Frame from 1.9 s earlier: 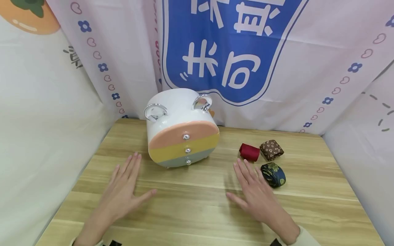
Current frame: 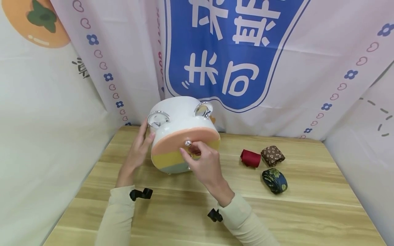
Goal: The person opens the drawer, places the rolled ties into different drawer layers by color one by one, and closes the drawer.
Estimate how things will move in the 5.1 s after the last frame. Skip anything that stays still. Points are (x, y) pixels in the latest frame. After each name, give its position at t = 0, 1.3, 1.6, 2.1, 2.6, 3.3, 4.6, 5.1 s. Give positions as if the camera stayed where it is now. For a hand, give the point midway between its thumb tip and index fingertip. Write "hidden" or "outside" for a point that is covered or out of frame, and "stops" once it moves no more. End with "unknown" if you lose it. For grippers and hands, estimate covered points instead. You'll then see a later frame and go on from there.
peach-pink drawer: (186, 140) (185, 140) (186, 141) (187, 143) (187, 146) (188, 150) (190, 156) (190, 157)
right hand: (179, 149) (180, 148) (180, 149) (182, 152) (184, 157) (186, 165) (188, 175) (189, 177)

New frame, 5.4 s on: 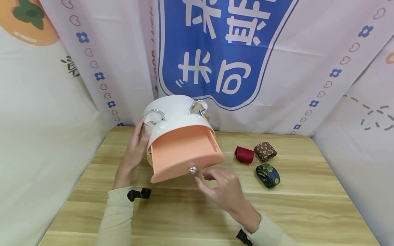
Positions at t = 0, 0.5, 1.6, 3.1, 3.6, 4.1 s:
right hand: (195, 178) (215, 171) (235, 167) (239, 156) (238, 156) (239, 151)

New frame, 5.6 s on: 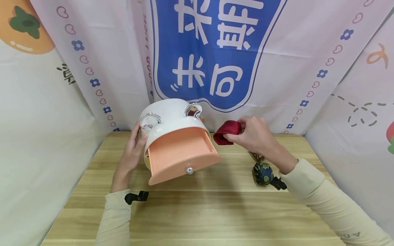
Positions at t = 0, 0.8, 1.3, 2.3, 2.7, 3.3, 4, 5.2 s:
red rolled tie: (228, 133) (212, 134) (198, 139) (181, 142) (180, 144) (180, 146) stops
right hand: (225, 133) (209, 133) (196, 138) (178, 143) (177, 144) (171, 140) (183, 144) (198, 158)

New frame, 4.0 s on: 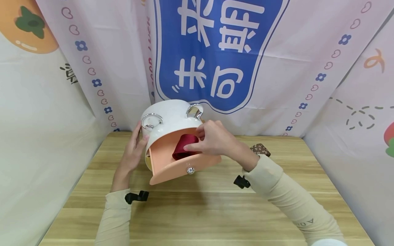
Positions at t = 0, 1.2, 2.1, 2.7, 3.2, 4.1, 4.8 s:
right hand: (185, 144) (200, 158) (192, 178) (185, 179) (183, 177) (181, 171) (179, 164)

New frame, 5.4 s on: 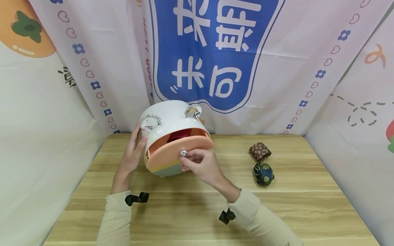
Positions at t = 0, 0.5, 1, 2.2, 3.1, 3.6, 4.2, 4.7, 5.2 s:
peach-pink drawer: (180, 148) (179, 146) (178, 144) (178, 141) stops
yellow drawer: (169, 165) (169, 165) (169, 165) (169, 165) (169, 165) (169, 165) (179, 157) stops
right hand: (175, 160) (174, 156) (173, 154) (172, 151) (176, 156) (178, 161) stops

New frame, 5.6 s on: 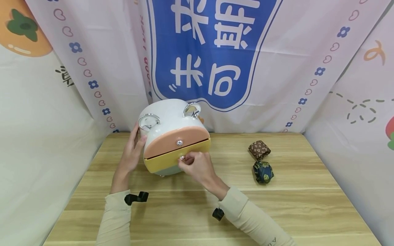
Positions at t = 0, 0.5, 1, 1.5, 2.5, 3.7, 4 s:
yellow drawer: (178, 156) (178, 158) (179, 159) (180, 161) (182, 163) stops
right hand: (175, 162) (176, 163) (178, 166) (179, 169) (181, 174) (184, 177) (191, 178)

